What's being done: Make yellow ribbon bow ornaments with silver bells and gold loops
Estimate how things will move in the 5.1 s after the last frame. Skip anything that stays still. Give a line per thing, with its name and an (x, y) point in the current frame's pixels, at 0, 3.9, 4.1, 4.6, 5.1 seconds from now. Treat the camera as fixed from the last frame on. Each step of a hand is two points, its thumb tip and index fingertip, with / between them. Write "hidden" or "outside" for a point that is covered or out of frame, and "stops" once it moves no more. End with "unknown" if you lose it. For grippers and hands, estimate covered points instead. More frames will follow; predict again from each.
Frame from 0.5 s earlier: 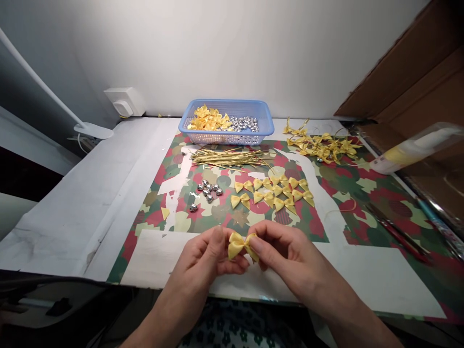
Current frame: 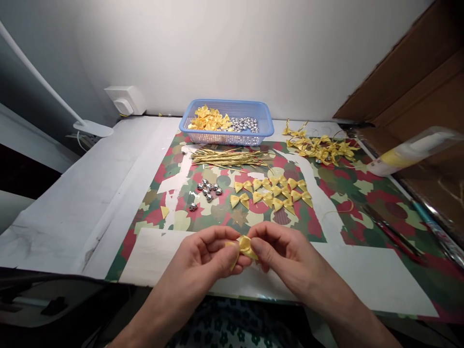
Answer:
yellow ribbon bow: (244, 246) (304, 208) stops
thin gold thread: (341, 209) (336, 203) (369, 209) (397, 312) hidden
left hand: (241, 236)/(244, 239) (235, 264)/(248, 256) (239, 262)/(253, 259) (235, 206)/(235, 203) (247, 201)/(243, 197)
right hand: (246, 235)/(248, 252) (334, 185)/(333, 182) (391, 186)/(382, 195) (393, 314)/(358, 292) unknown

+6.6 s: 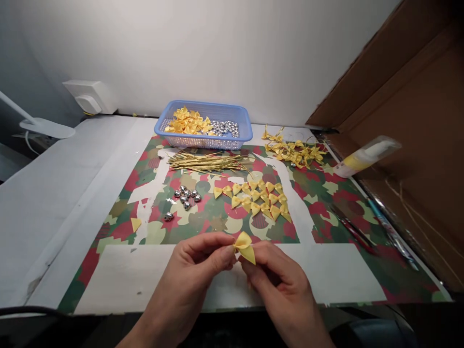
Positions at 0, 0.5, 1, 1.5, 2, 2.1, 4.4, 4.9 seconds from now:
yellow ribbon bow: (241, 247) (248, 263) (247, 264) (249, 264) (249, 265) (249, 265) (229, 250) (218, 245)
small silver bell: (168, 217) (168, 217) (168, 217) (168, 217) (168, 217) (168, 217) (168, 217) (178, 226)
left hand: (238, 248)/(236, 241) (243, 258)/(243, 255) (244, 258)/(245, 260) (247, 262)/(248, 263) (247, 261)/(248, 263) (248, 262)/(248, 265) (219, 248)/(227, 257) (181, 224)/(190, 222)
right hand: (245, 258)/(238, 268) (252, 260)/(239, 268) (257, 260)/(239, 263) stops

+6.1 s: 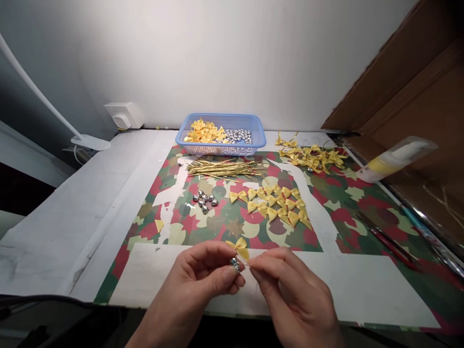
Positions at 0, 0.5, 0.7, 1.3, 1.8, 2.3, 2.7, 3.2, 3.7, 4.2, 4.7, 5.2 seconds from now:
yellow ribbon bow: (238, 247) (238, 247) (238, 247) (238, 247) (238, 247) (238, 247) (238, 247) (238, 247) (242, 258) (246, 263) (251, 259) (247, 259)
thin gold thread: (247, 263) (250, 266) (249, 267) (249, 266) (248, 266) (249, 266) (250, 268) (262, 275) (261, 276) (266, 273) (264, 278) (255, 275)
small silver bell: (236, 264) (237, 265) (234, 264) (237, 266) (237, 267) (241, 273) (247, 271) (243, 272) (241, 268) (245, 273) (252, 269) (248, 267)
left hand: (241, 265)/(238, 255) (242, 267)/(238, 263) (239, 265)/(235, 262) (238, 268)/(238, 263) (241, 265)/(237, 260) (244, 271)/(239, 269) (249, 275)/(255, 273) (237, 274)/(246, 279) (233, 266)/(238, 259) (231, 256)/(237, 261) (242, 259)/(249, 255) (240, 262)/(245, 256)
right hand: (261, 269)/(249, 269) (261, 275)/(249, 277) (258, 279)/(246, 285) (256, 278)/(245, 287) (260, 275)/(249, 281) (262, 273)/(248, 278) (262, 277)/(248, 266) (295, 264)/(283, 273) (309, 264)/(296, 277) (289, 269)/(289, 283) (281, 280)/(272, 286) (274, 279)/(255, 276)

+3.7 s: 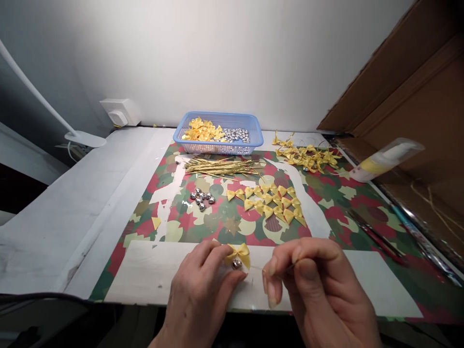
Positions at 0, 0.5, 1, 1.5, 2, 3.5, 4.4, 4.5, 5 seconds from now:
yellow ribbon bow: (238, 254) (242, 259) (248, 254) (243, 253) (245, 255) (246, 251) (245, 247) (245, 247) (243, 252)
thin gold thread: (257, 269) (261, 267) (259, 272) (251, 270) hidden hidden hidden hidden (251, 259)
small silver bell: (237, 264) (241, 269) (247, 265) (244, 262) (245, 267) (246, 264) stops
left hand: (230, 262)/(234, 256) (228, 252)/(234, 257) (239, 255)/(245, 251) (237, 258)/(241, 251) (239, 261)/(246, 253) (232, 261)/(245, 260) (232, 261)/(246, 262) (233, 261)/(247, 262) (237, 258)/(240, 256)
right hand: (302, 257)/(289, 269) (283, 262)/(283, 275) (276, 273)/(267, 279) (269, 274)/(250, 270) (273, 260)/(257, 260) (271, 269)/(255, 267) (258, 267)/(251, 267) (258, 265)/(251, 267) (268, 266)/(256, 259)

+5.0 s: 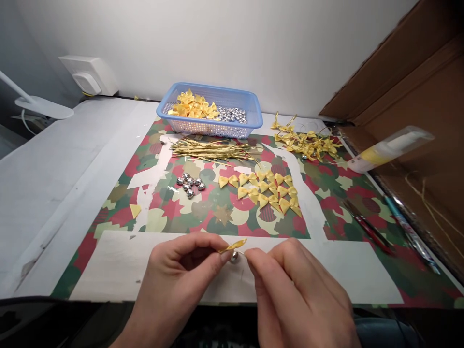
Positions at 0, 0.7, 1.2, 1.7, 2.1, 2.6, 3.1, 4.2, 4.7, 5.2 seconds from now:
yellow ribbon bow: (234, 246) (236, 243) (235, 241) (233, 237) (236, 247) (244, 281) (236, 266) (231, 252) stops
thin gold thread: (243, 255) hidden hidden hidden hidden (233, 264) (248, 240) (257, 243) (241, 288) (243, 269)
small silver bell: (235, 257) (235, 258) (235, 258) (232, 256) (233, 262) (233, 271) (234, 282) (230, 265) (247, 269) (234, 275)
left hand: (227, 251)/(230, 250) (217, 256)/(234, 257) (216, 258)/(234, 259) (215, 253)/(231, 253) (218, 259)/(233, 262) (223, 272)/(235, 295) (240, 267)/(234, 265) (231, 257)/(226, 254) (235, 262)/(232, 262) (232, 257)/(229, 257)
right hand: (263, 263)/(248, 256) (255, 267)/(243, 258) (256, 265)/(241, 257) (254, 259)/(240, 252) (252, 253)/(246, 242) (224, 258)/(235, 262) (249, 202)/(249, 208) (276, 210)/(279, 207) (253, 268)/(240, 274) (257, 280)/(244, 269)

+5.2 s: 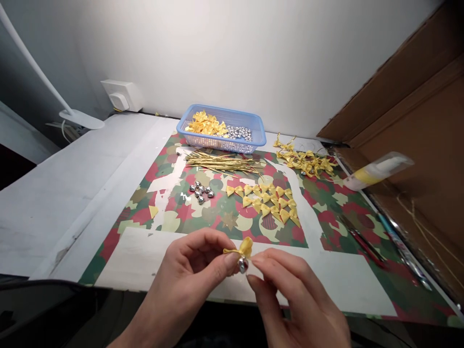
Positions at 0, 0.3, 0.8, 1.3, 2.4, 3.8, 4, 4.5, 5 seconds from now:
yellow ribbon bow: (241, 249) (241, 247) (241, 236) (245, 228) (251, 215) (251, 242) (249, 240) (255, 262) (238, 252)
thin gold thread: (250, 261) (250, 257) (249, 251) hidden (263, 230) hidden hidden hidden hidden
small silver bell: (243, 265) (247, 259) (239, 243) (255, 241) (254, 226) (252, 251) (248, 250) (250, 260) (236, 259)
left hand: (241, 251)/(238, 251) (240, 248)/(238, 250) (237, 242)/(239, 242) (239, 232)/(240, 232) (250, 213)/(246, 217) (254, 249)/(252, 222) (252, 243)/(247, 216) (254, 246)/(259, 227) (235, 246)/(242, 238)
right hand: (261, 273)/(251, 258) (248, 263)/(240, 262) (258, 254)/(250, 258) (249, 245)/(251, 238) (285, 244)/(268, 230) (260, 230)/(257, 261) (265, 234)/(255, 253) (260, 237)/(262, 260) (251, 242)/(246, 260)

